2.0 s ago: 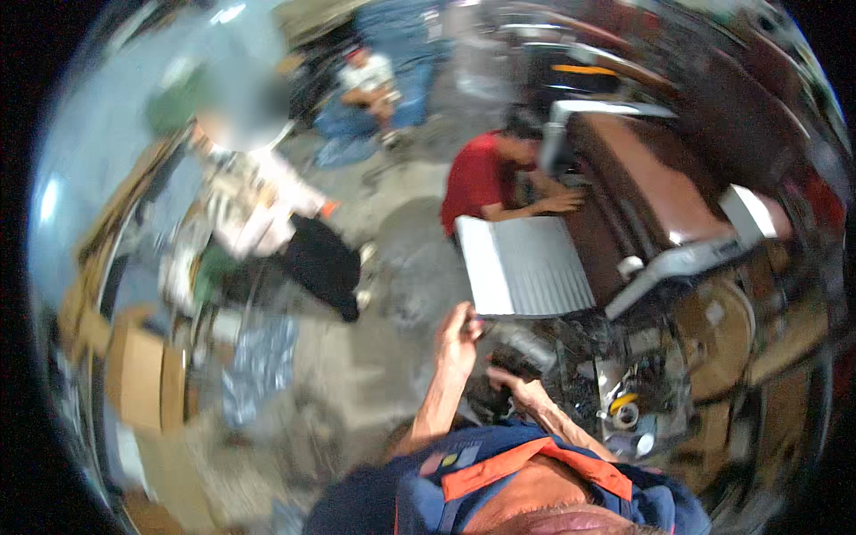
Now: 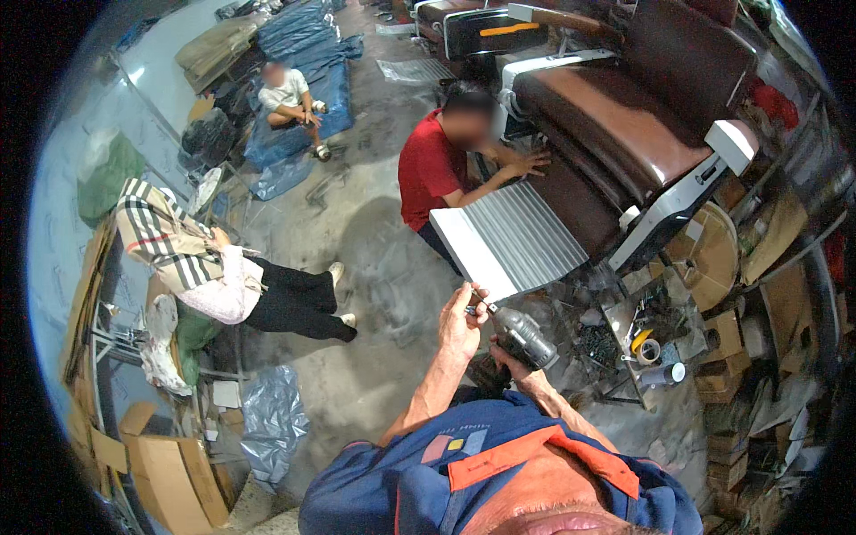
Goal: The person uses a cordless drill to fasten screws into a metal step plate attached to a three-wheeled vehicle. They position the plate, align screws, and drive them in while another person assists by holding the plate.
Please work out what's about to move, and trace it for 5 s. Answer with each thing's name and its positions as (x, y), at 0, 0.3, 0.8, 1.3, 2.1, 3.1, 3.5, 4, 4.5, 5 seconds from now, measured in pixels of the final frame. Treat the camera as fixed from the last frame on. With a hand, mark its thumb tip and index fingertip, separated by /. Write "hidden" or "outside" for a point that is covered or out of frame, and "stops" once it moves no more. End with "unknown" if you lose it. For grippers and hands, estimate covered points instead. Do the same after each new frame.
grey cordless drill: (524, 338) (523, 334) (516, 330) (524, 326) (537, 321) (548, 318) (521, 317) (515, 317) (514, 319) (518, 325)
handful of small screws: (472, 310) (469, 305) (468, 300) (471, 299) (485, 299) (495, 308) (466, 309) stops
left hand: (466, 286)/(475, 287) (463, 280)/(474, 282) (463, 278)/(473, 278) (465, 278)/(472, 277) (478, 277)/(488, 277) (483, 286)/(492, 285) (454, 287)/(464, 286) (447, 287)/(457, 286) (447, 286)/(458, 285) (457, 287)/(462, 287)
right hand: (492, 349)/(494, 342) (488, 347)/(492, 336) (486, 342)/(489, 331) (489, 340)/(491, 328) (508, 339)/(510, 326) (520, 342)/(520, 327) (495, 340)/(494, 327) (490, 340)/(489, 329) (489, 339)/(490, 324) (492, 344)/(493, 334)

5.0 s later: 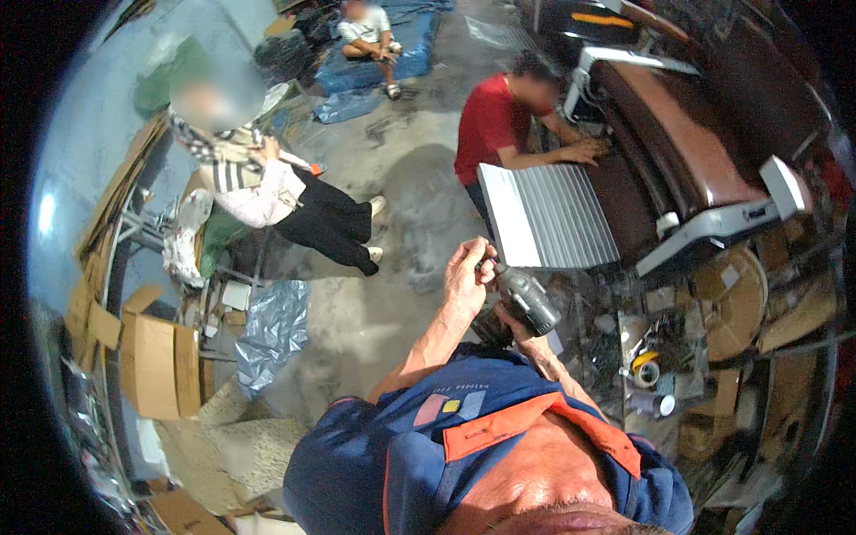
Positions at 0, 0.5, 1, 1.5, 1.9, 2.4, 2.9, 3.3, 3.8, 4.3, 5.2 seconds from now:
grey cordless drill: (527, 300) (521, 316) (575, 324) (585, 293) (586, 287) (592, 283) (594, 283) (593, 290) (580, 312) (580, 312) (600, 286)
handful of small screws: (479, 266) (521, 256) (583, 280) (585, 256) (586, 253) (585, 254) (581, 256) (582, 263) (602, 256) (598, 259) hidden
small silver screw: hidden hidden hidden hidden hidden hidden hidden hidden (597, 251) (597, 251) (622, 218)
left hand: (478, 241)/(483, 244) (528, 236)/(534, 243) (590, 265)/(594, 270) (595, 243)/(600, 246) (597, 237)/(602, 240) (596, 237)/(598, 241) (588, 249)/(590, 247) (588, 256)/(590, 254) (610, 244)/(612, 247) (607, 246)/(609, 250) (625, 232)/(629, 235)
right hand: (496, 310)/(501, 300) (494, 315)/(515, 298) (564, 313)/(568, 307) (578, 279)/(574, 280) (578, 276)/(580, 272) (582, 276)/(586, 271) (584, 276)/(585, 272) (582, 281)/(588, 275) (566, 306)/(576, 288) (565, 306)/(574, 287) (594, 277)/(600, 274)

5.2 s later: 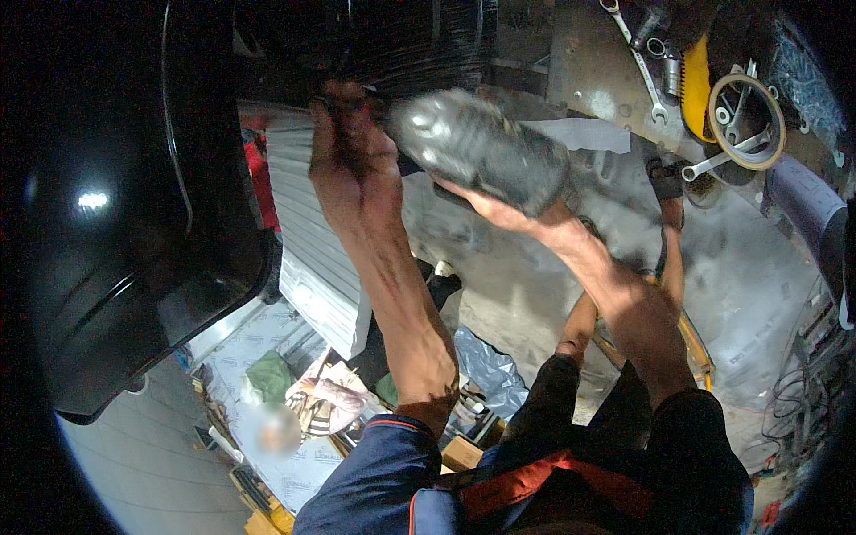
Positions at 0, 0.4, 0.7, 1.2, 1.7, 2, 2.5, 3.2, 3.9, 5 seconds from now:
grey cordless drill: (479, 150) (412, 77) (396, 63) (382, 67) (381, 63) (389, 56) (439, 56) (490, 199) (478, 199) (486, 214)
small silver screw: (304, 95) (266, 79) stops
left hand: (313, 113)/(324, 89) (283, 98)/(280, 74) (280, 100)/(280, 79) (307, 154)/(306, 149) (304, 103)/(292, 112) (307, 110)/(301, 124) (330, 134)/(346, 135) (392, 186)/(396, 168) (359, 187)/(383, 171) (370, 192)/(385, 172)
right hand: (443, 176)/(446, 144) (385, 128)/(380, 98) (380, 114)/(372, 86) (370, 117)/(376, 93) (372, 116)/(374, 95) (374, 112)/(373, 98) (408, 121)/(405, 89) (460, 228)/(459, 205) (448, 218)/(442, 193) (495, 237)/(487, 210)

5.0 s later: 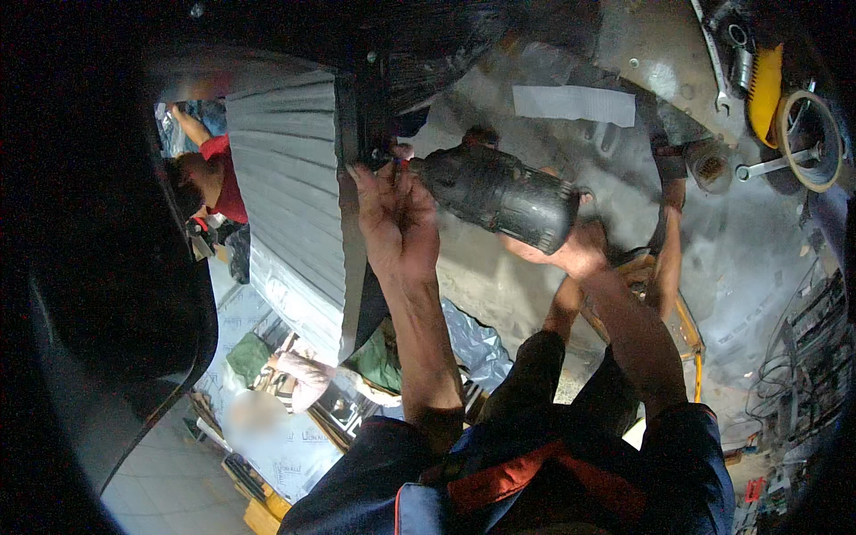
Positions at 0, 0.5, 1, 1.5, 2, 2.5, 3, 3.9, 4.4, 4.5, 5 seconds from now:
grey cordless drill: (499, 195) (516, 98) (517, 94) (525, 86) (513, 76) (603, 172) (621, 203) outside outside outside outside
handful of small screws: hidden (417, 110) (418, 114) (416, 107) hidden hidden hidden (521, 377) hidden hidden hidden
left hand: (358, 173)/(377, 145) (390, 68)/(397, 49) (386, 68)/(394, 51) (381, 69)/(393, 53) (375, 63)/(386, 50) (278, 27)/(300, 0) (228, 12)/outside (524, 367)/(534, 356) (475, 367)/(485, 358) (468, 373)/(479, 364) (483, 328)/(502, 321)
right hand: (507, 222)/(502, 191) (470, 138)/(469, 118) (477, 138)/(477, 110) (479, 134)/(477, 112) (489, 125)/(481, 99) (549, 200)/(523, 158) (573, 207)/(553, 183) outside unknown

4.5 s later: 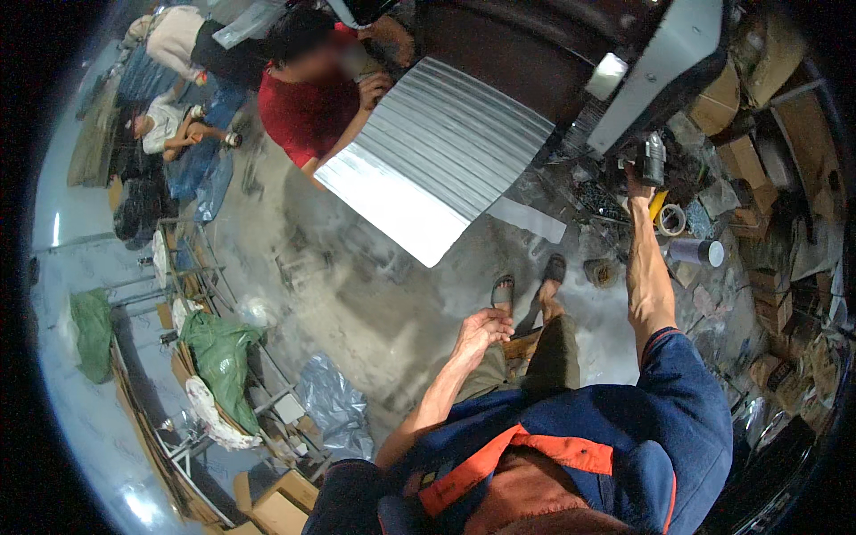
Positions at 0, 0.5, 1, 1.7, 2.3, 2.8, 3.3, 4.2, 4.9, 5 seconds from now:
left hand: (501, 316)/(507, 313) (570, 245)/(571, 249) (596, 280)/(595, 274) (475, 228)/(481, 223) (420, 231)/(419, 228) (405, 228)/(413, 226) (401, 237)/(412, 233) (376, 195)/(372, 181) stops
right hand: (632, 157)/(647, 140) (578, 275)/(580, 274) (604, 254)/(585, 252) (488, 207)/(468, 213) (443, 212)/(428, 223) (434, 208)/(414, 219) (431, 209)/(412, 220) (451, 204)/(461, 221) (449, 206)/(458, 229) (447, 205)/(457, 228)

